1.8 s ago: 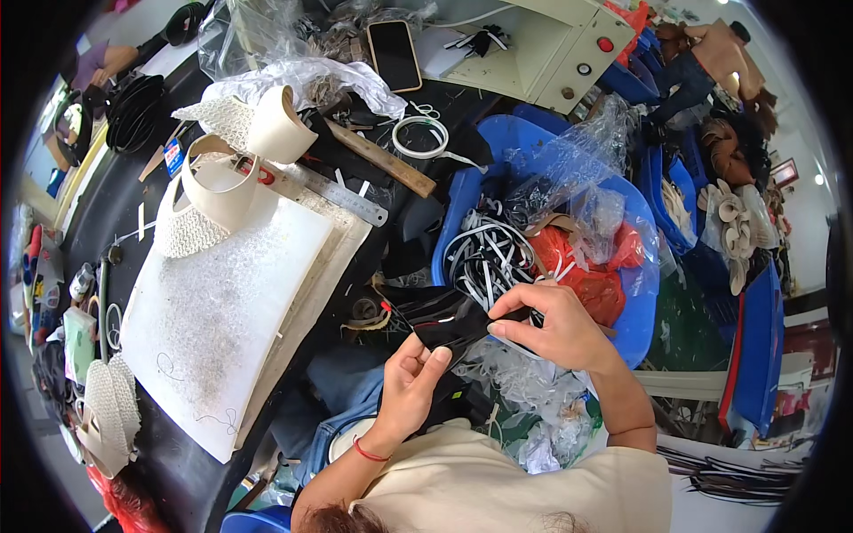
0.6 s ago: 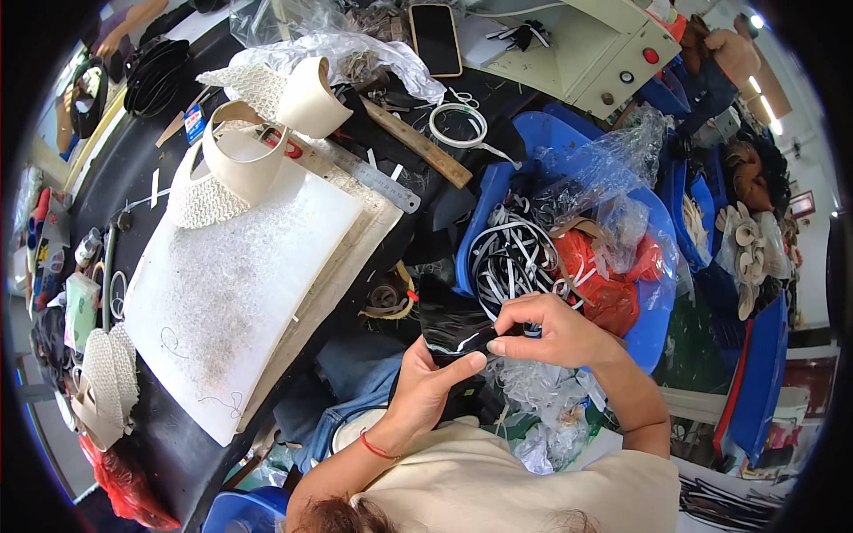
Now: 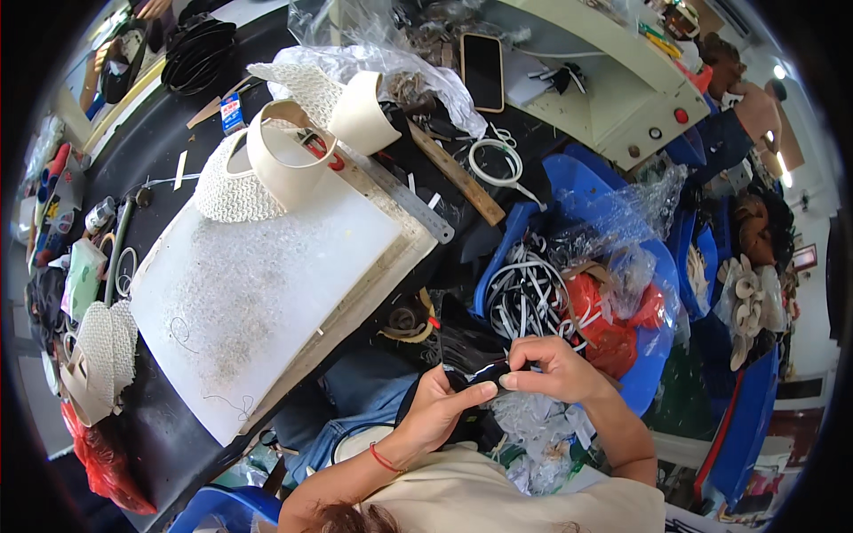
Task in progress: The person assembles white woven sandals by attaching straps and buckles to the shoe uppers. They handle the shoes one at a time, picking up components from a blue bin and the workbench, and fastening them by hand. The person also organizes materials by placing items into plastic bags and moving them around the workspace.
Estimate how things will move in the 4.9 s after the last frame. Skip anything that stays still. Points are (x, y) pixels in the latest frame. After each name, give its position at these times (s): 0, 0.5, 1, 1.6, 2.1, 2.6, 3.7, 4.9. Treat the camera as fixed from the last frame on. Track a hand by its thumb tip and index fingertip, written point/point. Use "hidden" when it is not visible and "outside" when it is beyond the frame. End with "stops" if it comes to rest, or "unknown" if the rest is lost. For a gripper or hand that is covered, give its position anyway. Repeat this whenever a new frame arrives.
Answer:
bundle of black shoe pieces: (473, 354) (462, 335) (465, 331) (453, 333) (461, 334) (463, 340) (127, 130) hidden
red-handled thread snips: (324, 152) (324, 152) (348, 161) (500, 230) (500, 347) (506, 352) (100, 308) (187, 281)
white woven sandal upper: (260, 171) (260, 171) (264, 161) (245, 138) (245, 138) (245, 138) (245, 138) (229, 145)
left hand: (489, 387)/(489, 363) (483, 358)/(479, 341) (487, 353)/(487, 337) (469, 356)/(470, 338) (476, 361)/(474, 342) (483, 368)/(477, 349) (250, 361)/(234, 330) (210, 434)/(194, 426)
right hand: (507, 386)/(514, 383) (410, 210)/(414, 201) (346, 159)/(358, 157) (499, 254)/(495, 231) (502, 368)/(505, 364) (499, 362)/(503, 363) (220, 231)/(144, 215) (241, 108)/(249, 96)

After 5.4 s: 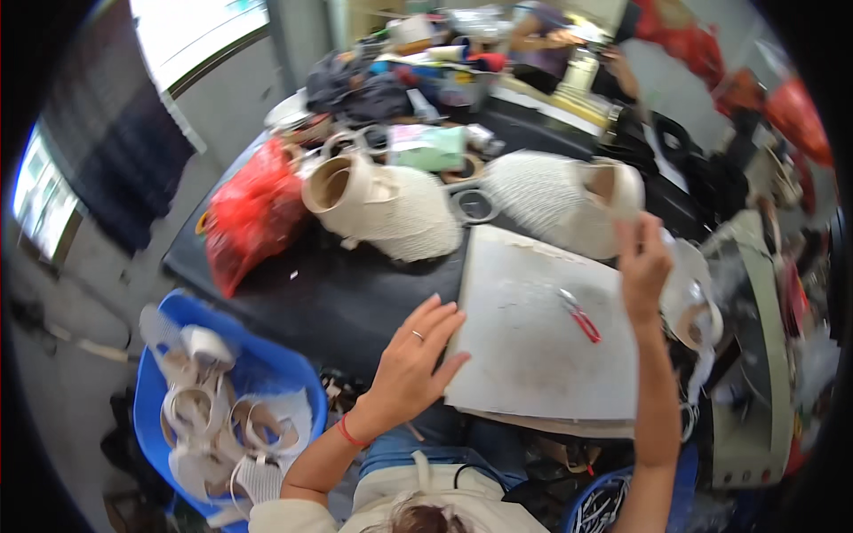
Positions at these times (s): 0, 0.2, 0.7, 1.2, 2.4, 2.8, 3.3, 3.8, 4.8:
red-handled thread snips: (580, 317) (580, 317) (576, 309) (640, 313) (661, 317) stops
white woven sandal upper: (566, 197) (625, 244) (617, 243) stops
white woven sandal upper: (271, 426) (271, 426) (269, 413) (271, 355) (565, 374) (558, 377) (573, 390) (575, 383) (585, 395)
left hand: (466, 354)/(464, 316) (332, 358)/(317, 336) (290, 449)/(287, 430) (252, 363)/(254, 351) (514, 362)/(507, 358) (503, 372)/(509, 359) (513, 377)/(525, 370) (523, 388)/(536, 373) (573, 392)/(576, 383)
right hand: (624, 224)/(632, 223) (654, 256)/(660, 246) (589, 314)/(597, 291) (605, 331)/(618, 312) (522, 431)/(516, 407) (520, 445)/(515, 425) (557, 397)/(554, 385) (545, 390)/(541, 385) (610, 374)/(604, 374)

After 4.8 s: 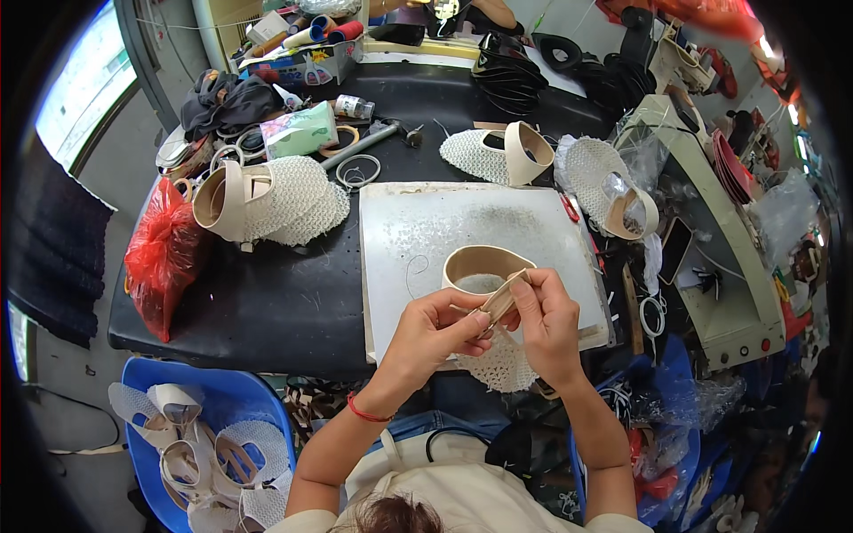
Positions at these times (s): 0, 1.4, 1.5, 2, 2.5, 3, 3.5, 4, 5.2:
white woven sandal upper: (493, 313) (476, 291) (477, 293) (474, 291) (466, 292) (473, 306) (481, 311) (553, 136) (529, 148)
white woven sandal upper: (247, 456) (247, 456) (247, 456) (247, 456) (247, 456) (247, 456) (247, 456) (231, 457) (385, 259)
left hand: (485, 315)/(489, 304) (489, 305)/(503, 276) (489, 304)/(504, 276) (487, 298)/(494, 277) (487, 311)/(493, 294) (505, 326)/(514, 312) (496, 305)/(512, 287) (238, 454)/(224, 444) (350, 248)/(342, 227)
right hand: (518, 282)/(514, 285) (504, 301)/(503, 282) (513, 310)/(510, 298) (520, 298)/(517, 277) (520, 293)/(514, 278) (538, 285)/(527, 298) (535, 274)/(535, 242) (603, 146)/(606, 149) (471, 332)/(485, 265)

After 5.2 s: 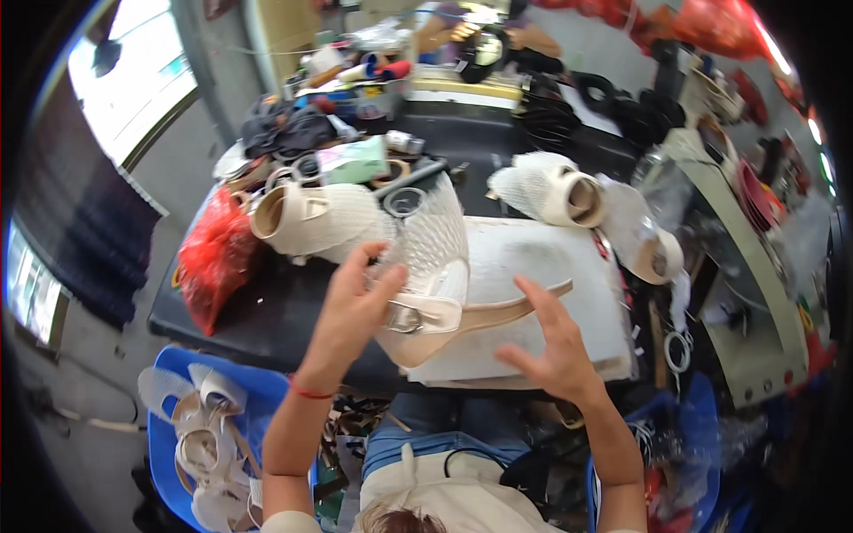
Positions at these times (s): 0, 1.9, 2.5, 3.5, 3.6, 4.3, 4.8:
white woven sandal upper: (429, 277) (516, 300) (516, 302) (516, 293) (518, 298) (524, 303) (529, 264)
left hand: (400, 267)/(394, 250) (471, 324)/(490, 319) (489, 329)/(505, 324) (535, 336)/(537, 320) (536, 337)/(540, 325) (523, 342)/(524, 334) (492, 335)/(493, 314)
right hand: (498, 351)/(516, 292) (524, 339)/(518, 329) (519, 342)/(510, 337) (539, 330)/(547, 312) (549, 322)/(555, 317) (560, 323)/(548, 323) (520, 333)/(535, 306)

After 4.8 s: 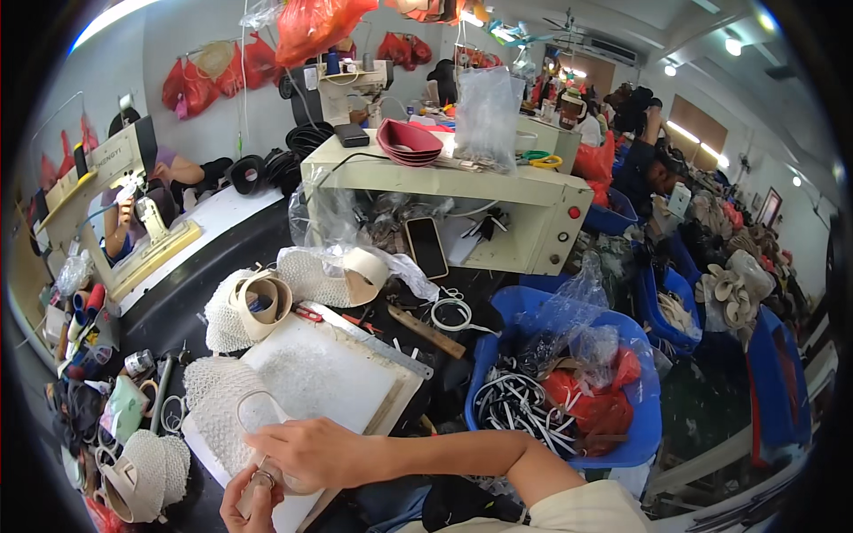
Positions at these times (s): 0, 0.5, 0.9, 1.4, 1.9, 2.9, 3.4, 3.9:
white woven sandal upper: (237, 413) (303, 441) (331, 437) (294, 432) (306, 452) (282, 260) (246, 309) (246, 309)
white woven sandal upper: hidden hidden hidden hidden hidden outside outside (227, 445)
left hand: (260, 485)/(254, 467) (250, 479)/(240, 464) (290, 459)/(274, 446) (295, 455)/(282, 449) (305, 469)/(297, 455) outside outside (289, 460)/(260, 437)
right hand: (272, 468)/(262, 442) (260, 485)/(255, 463) (293, 459)/(280, 459) (295, 441)/(299, 426) (298, 436)/(291, 424) (312, 238)/(312, 242) (262, 386)/(255, 382) (296, 408)/(276, 385)

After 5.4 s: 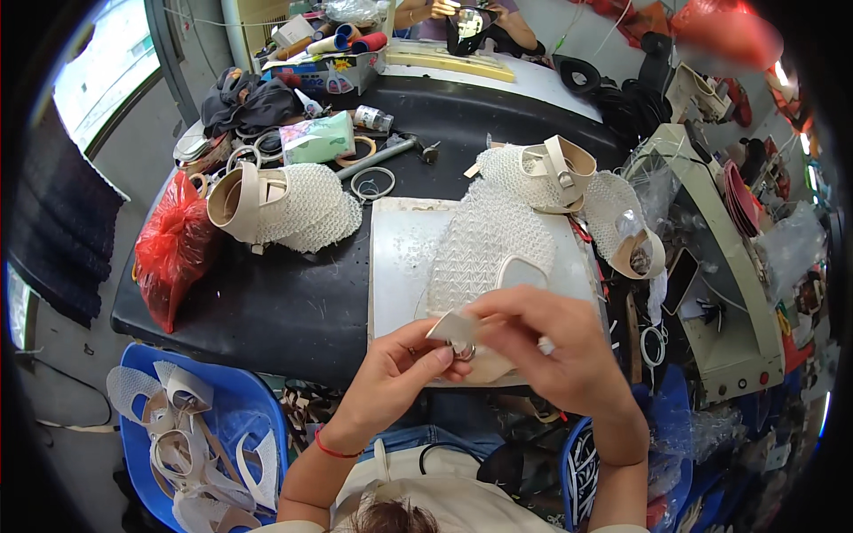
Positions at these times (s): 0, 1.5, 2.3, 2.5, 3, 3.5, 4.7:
white woven sandal upper: (490, 273) (470, 296) (468, 292) (492, 289) (453, 283) (456, 279) (472, 274)
left hand: (452, 347)/(459, 316) (431, 332)/(439, 335) (426, 333)/(436, 337) (455, 337)/(466, 327) (474, 320)/(482, 303) (478, 326)/(481, 310) (454, 331)/(452, 304)
right hand: (488, 334)/(486, 313) (452, 345)/(447, 340) (443, 366)/(446, 336) (454, 366)/(458, 323) (495, 309)/(504, 295) (517, 295)/(512, 293) (465, 334)/(470, 305)

